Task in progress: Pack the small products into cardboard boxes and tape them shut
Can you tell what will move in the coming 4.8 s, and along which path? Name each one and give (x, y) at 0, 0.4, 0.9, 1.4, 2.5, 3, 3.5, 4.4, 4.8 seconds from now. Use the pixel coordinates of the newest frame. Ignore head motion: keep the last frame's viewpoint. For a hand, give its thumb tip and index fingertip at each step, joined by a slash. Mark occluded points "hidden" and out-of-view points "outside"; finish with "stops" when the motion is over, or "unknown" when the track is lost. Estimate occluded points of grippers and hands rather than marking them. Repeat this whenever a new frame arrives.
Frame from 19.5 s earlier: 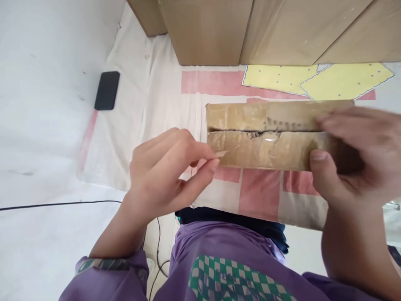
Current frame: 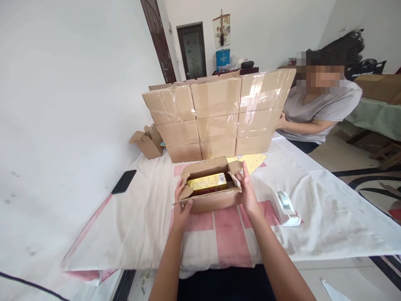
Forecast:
white tape dispenser: (285, 208) (285, 208) (285, 208) (285, 208) (289, 215) (288, 214) (288, 213) (288, 210) (288, 209)
left hand: (191, 199)/(185, 185) (194, 199)/(189, 184) (185, 189)/(188, 181) (192, 185)/(198, 176) (292, 240)/(297, 200) (289, 231)/(291, 200) (291, 233)/(294, 204) (291, 232)/(297, 210) (290, 226)/(303, 227)
right hand: (246, 176)/(246, 163) (252, 182)/(242, 164) (249, 185)/(233, 173) (243, 185)/(240, 167) (294, 204)/(293, 217) (303, 220)/(305, 226) (309, 233)/(308, 242) (306, 237)/(311, 249) (305, 236)/(308, 247)

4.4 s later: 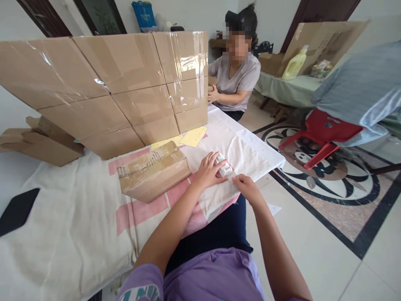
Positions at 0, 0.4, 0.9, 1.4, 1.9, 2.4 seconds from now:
left hand: (226, 179)/(227, 162) (224, 176)/(231, 172) (225, 178)/(230, 176) (221, 174)/(232, 171) (218, 173)/(232, 173) (224, 177)/(222, 175)

